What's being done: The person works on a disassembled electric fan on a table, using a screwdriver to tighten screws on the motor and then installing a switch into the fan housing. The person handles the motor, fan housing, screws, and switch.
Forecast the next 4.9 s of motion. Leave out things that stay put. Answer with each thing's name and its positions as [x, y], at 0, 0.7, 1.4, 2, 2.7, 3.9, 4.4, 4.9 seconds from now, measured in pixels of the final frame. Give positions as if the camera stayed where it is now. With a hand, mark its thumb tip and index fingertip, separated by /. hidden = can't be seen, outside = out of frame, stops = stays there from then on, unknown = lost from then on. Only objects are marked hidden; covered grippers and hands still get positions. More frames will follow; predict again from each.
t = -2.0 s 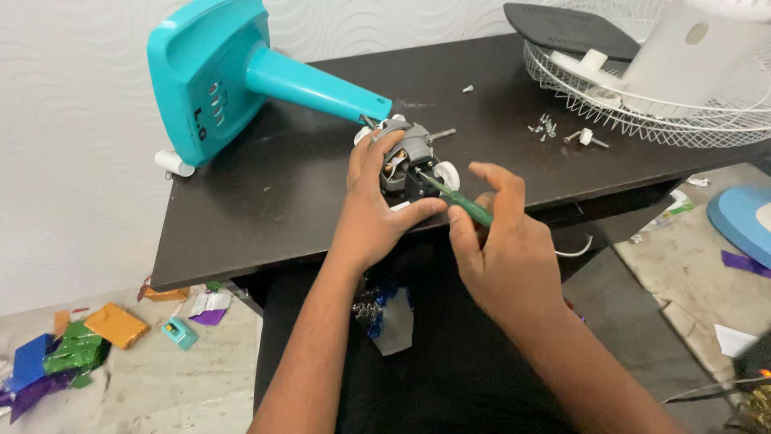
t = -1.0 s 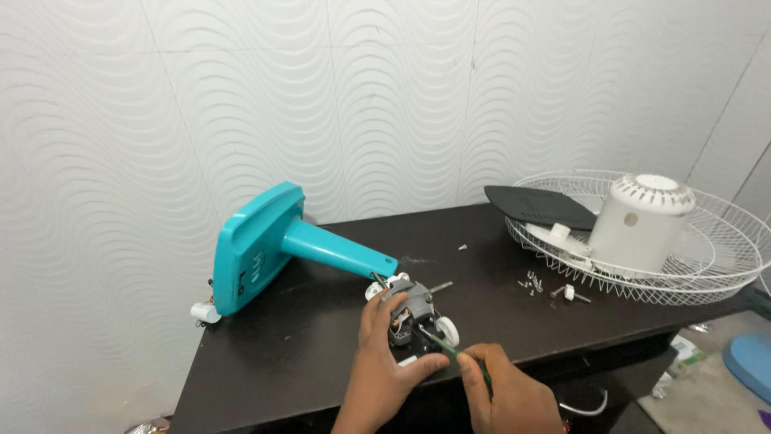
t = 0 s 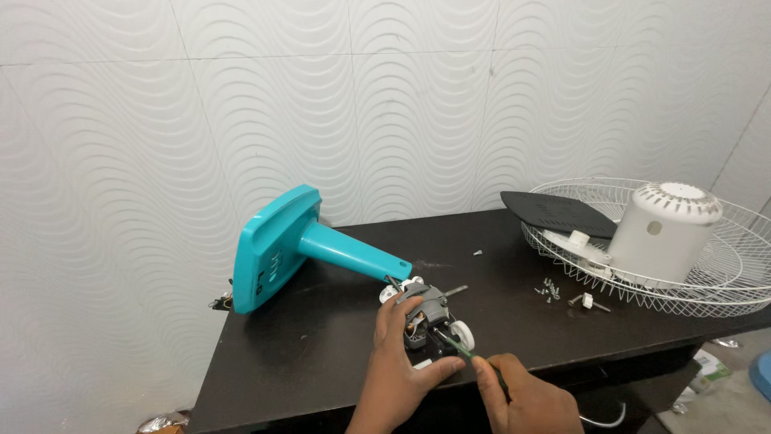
green screwdriver: [465, 353] [476, 367] [460, 350] [458, 349] [452, 354] [466, 362] [460, 357] [468, 365]
right hand: [484, 373]/[491, 372] [473, 379]/[485, 362] [471, 367]/[482, 367] [472, 369]/[480, 359] [459, 369]/[463, 359] [464, 369]/[469, 351] [464, 375]/[471, 356] [467, 378]/[473, 364]

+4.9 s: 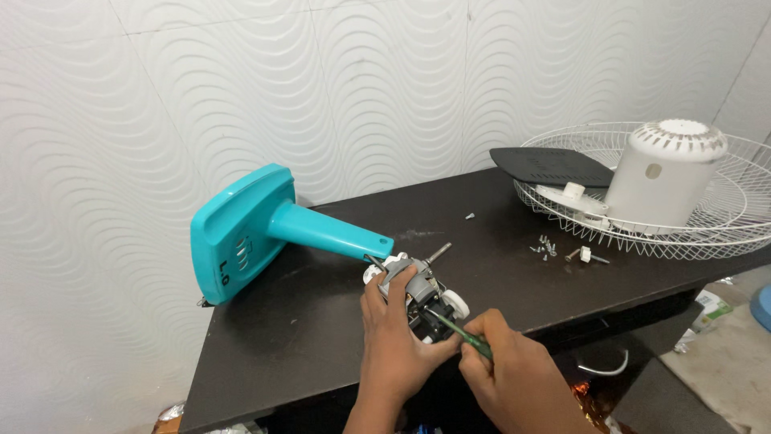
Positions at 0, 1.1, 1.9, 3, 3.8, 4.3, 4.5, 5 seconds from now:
green screwdriver: [465, 335] [468, 335] [447, 321] [451, 320] [478, 277] hidden hidden hidden
fan motor: [416, 289] [421, 291] [420, 288] [419, 282] [430, 278] [421, 287] [424, 283] [419, 245]
teal fan base housing: [251, 231] [251, 231] [251, 231] [251, 231] [251, 231] [251, 231] [243, 253] [259, 238]
left hand: [461, 341]/[412, 264] [464, 341]/[419, 268] [461, 344]/[418, 269] [458, 329]/[423, 261] [446, 303]/[413, 246] [260, 311]/[175, 292] [251, 313]/[214, 306] [293, 288]/[261, 282]
right hand: [465, 349]/[471, 334] [464, 345]/[469, 325] [461, 351]/[458, 329] [464, 321]/[452, 336] [468, 278]/[465, 251] [421, 312]/[430, 258] [427, 304]/[433, 250] [444, 246]/[450, 225]

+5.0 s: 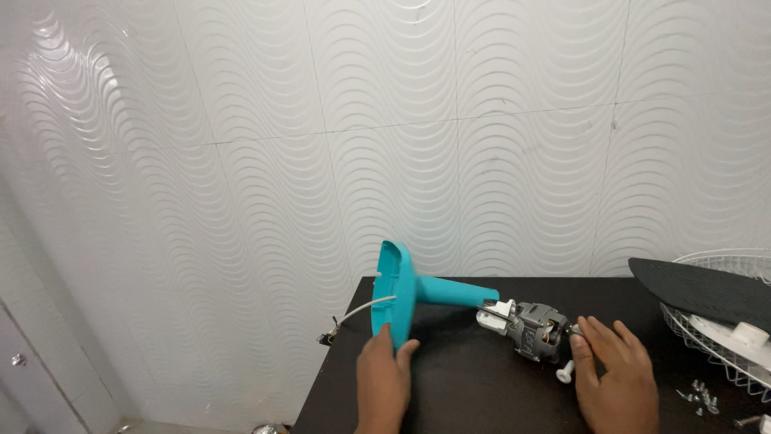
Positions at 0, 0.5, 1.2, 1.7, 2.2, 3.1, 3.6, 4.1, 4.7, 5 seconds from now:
fan motor: [541, 333] [563, 331] stops
teal fan base housing: [400, 293] [440, 317] [454, 323] [465, 326] [481, 327] [503, 316] stops
push-button switch: [328, 336] [328, 336] [326, 339] [324, 325] [472, 353] [508, 413] [475, 401] [471, 405] [488, 364] [501, 355]
white plug with cord: hidden hidden hidden hidden hidden [425, 350] [419, 345] [421, 345] [440, 360] [437, 363]
left hand: [414, 341]/[387, 327] [492, 386]/[477, 365] [332, 337]/[335, 341] [333, 332]/[328, 339] [476, 371]/[455, 342] [428, 357]/[429, 337] [414, 349]/[420, 334] [419, 346]/[426, 336] [455, 363]/[450, 372] [466, 380]/[451, 390]
right hand: [570, 342]/[580, 321] [482, 376]/[515, 314] [509, 348]/[510, 310] [523, 347]/[525, 312] [539, 353]/[542, 322] [484, 423]/[475, 375] [480, 422]/[479, 380] [478, 414]/[481, 377] [507, 357]/[496, 381] [524, 343]/[507, 379]

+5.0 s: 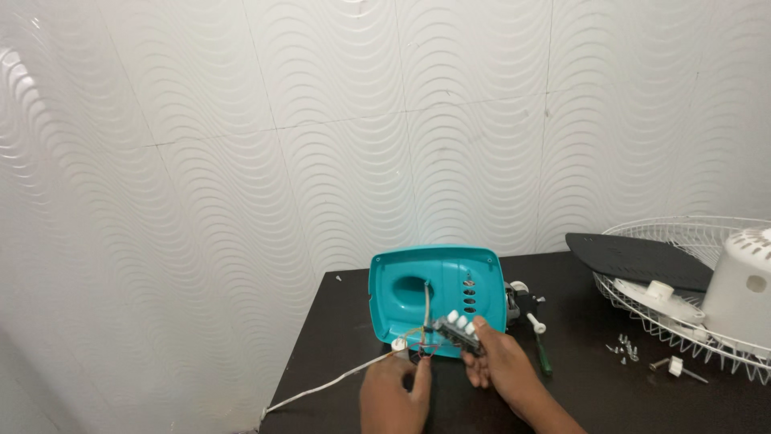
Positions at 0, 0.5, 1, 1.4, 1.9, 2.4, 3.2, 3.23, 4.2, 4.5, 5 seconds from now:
push-button switch: [461, 332] [458, 311] [437, 309] [431, 321] [435, 325] [433, 320] [431, 321] [431, 322] [435, 324] [430, 322] [425, 323]
white plug with cord: [400, 347] [391, 334] [383, 321] hidden hidden hidden hidden hidden hidden hidden hidden
left hand: [428, 359]/[415, 371] [442, 346]/[437, 352] [422, 310]/[427, 326] [434, 328]/[436, 319] [430, 320]/[437, 320] [435, 324]/[439, 318] [431, 317]/[436, 317] [431, 317]/[436, 317] [427, 319]/[435, 321] [425, 316]/[431, 314] [417, 310]/[427, 311]
right hand: [480, 317]/[467, 353] [477, 304]/[448, 331] [449, 322]/[438, 315] [432, 349]/[427, 324] [429, 342]/[431, 334] [431, 339]/[433, 329] [426, 342]/[433, 331] [425, 342]/[433, 330] [432, 333]/[436, 347] [428, 336]/[427, 336] [421, 349]/[433, 354]

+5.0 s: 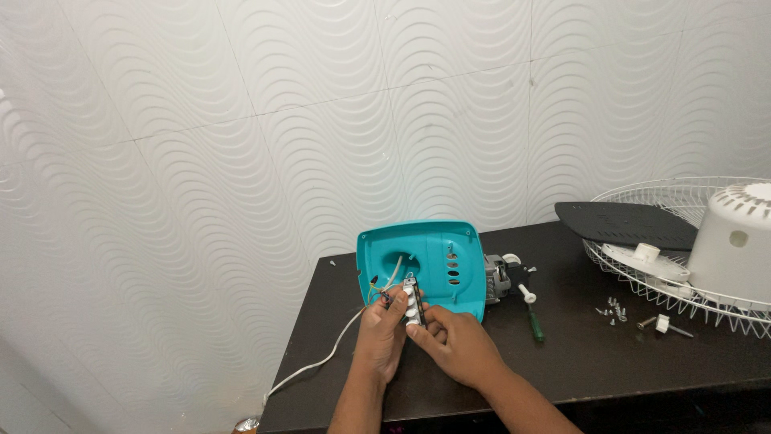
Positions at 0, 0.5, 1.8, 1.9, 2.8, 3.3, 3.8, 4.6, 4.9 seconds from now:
push-button switch: [413, 303] [420, 301] [444, 282] [437, 279] [435, 270] [439, 276] [441, 284] [435, 297] [436, 298]
left hand: [404, 290]/[415, 290] [410, 298]/[417, 289] [449, 290]/[438, 279] [444, 285]/[433, 276] [446, 280]/[429, 275] [442, 290]/[430, 261] [434, 295]/[442, 266] [430, 310]/[428, 287] [432, 311]/[429, 291]
right hand: [410, 329]/[424, 333] [415, 317]/[433, 303] [457, 295]/[465, 284] [472, 293]/[483, 281] [456, 318]/[471, 289] [444, 329]/[459, 307] [458, 274]/[484, 243] [442, 293]/[469, 287] [441, 297]/[450, 301]

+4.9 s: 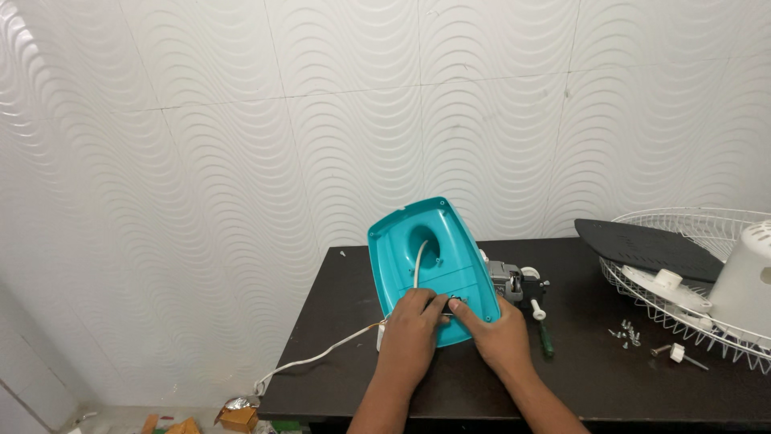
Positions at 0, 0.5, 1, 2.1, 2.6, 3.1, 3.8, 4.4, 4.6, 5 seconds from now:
teal fan base housing: [434, 270] [433, 273] [433, 275] [414, 282] [412, 285] [408, 291] [402, 298] [406, 297] [408, 298] [414, 303]
push-button switch: [448, 306] [448, 305] [445, 305] [448, 316] [446, 321] [424, 301] [431, 300] [439, 298] [444, 300] [452, 306]
left hand: [443, 318]/[442, 298] [447, 340]/[435, 299] [437, 323]/[433, 297] [438, 334]/[441, 300] [447, 334]/[437, 299] [427, 312]/[409, 283] [437, 313]/[421, 284] [447, 315]/[414, 272] [452, 307]/[423, 234] [457, 307]/[441, 255]
right hand: [454, 305]/[461, 310] [452, 304]/[465, 305] [480, 288]/[480, 291] [460, 305]/[477, 279] [460, 308]/[471, 278] [459, 310]/[469, 278] [460, 312]/[471, 278] [471, 306]/[476, 273] [476, 304]/[475, 269] [474, 303]/[474, 276]

